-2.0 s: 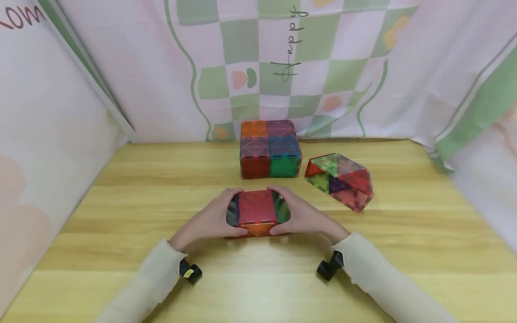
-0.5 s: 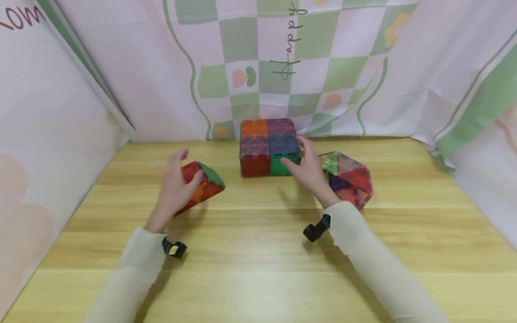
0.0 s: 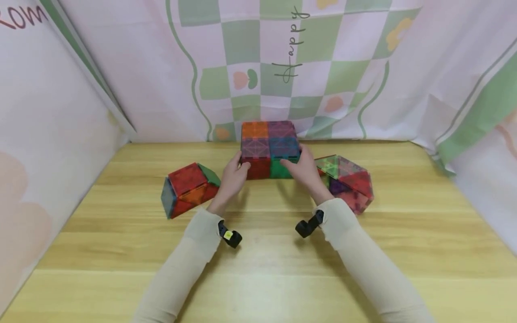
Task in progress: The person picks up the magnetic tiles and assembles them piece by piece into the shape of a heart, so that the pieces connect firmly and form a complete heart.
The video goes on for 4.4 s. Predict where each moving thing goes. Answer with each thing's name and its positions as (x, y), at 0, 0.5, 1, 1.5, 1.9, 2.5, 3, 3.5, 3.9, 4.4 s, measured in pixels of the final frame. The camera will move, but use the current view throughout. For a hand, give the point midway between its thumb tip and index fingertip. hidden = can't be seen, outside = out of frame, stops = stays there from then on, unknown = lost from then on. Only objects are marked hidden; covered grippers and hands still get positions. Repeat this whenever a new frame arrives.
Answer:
multicolored square tile box: (271, 150) (265, 162) (264, 168) (264, 168) (264, 168) (268, 173) (277, 181) (281, 182) (282, 177) (281, 176)
pink and green trapezoid tile block: (345, 182) (345, 182) (345, 182) (345, 182) (345, 182) (335, 182) (330, 178) stops
left hand: (254, 154) (250, 168) (247, 180) (248, 175) (247, 165) (253, 170) (262, 177) (268, 179) (268, 172) (268, 177)
right hand: (300, 151) (296, 165) (298, 175) (346, 151) (376, 167) (369, 181) (354, 179) (347, 183) (348, 182) (346, 162)

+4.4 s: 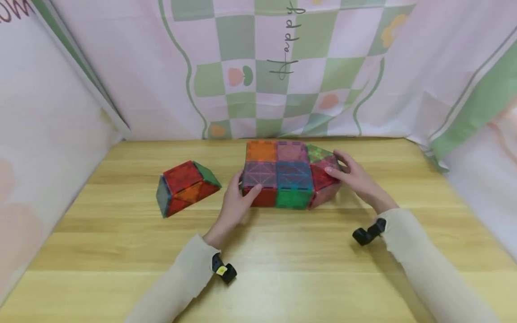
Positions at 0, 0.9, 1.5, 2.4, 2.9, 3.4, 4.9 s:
red and orange trapezoid tile block: (186, 188) (186, 188) (186, 188) (191, 188) (200, 195) (211, 192) (244, 183)
multicolored square tile box: (278, 173) (281, 157) stops
pink and green trapezoid tile block: (324, 173) (308, 187) stops
left hand: (264, 175) (257, 149) (207, 156) (192, 184) (200, 186) (210, 193) (243, 179)
right hand: (341, 159) (338, 180) (273, 185) (226, 189) (232, 198) (233, 195) (347, 153)

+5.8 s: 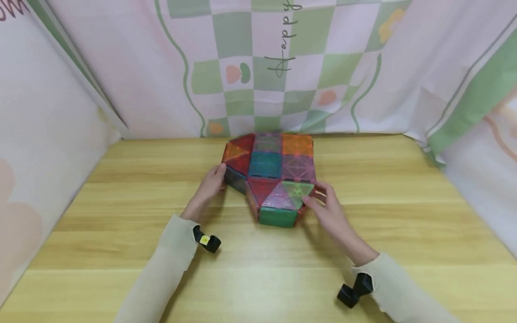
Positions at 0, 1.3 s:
red and orange trapezoid tile block: (238, 161) (268, 138)
multicolored square tile box: (282, 158) (285, 174)
pink and green trapezoid tile block: (279, 200) (242, 183)
right hand: (322, 183) (334, 175)

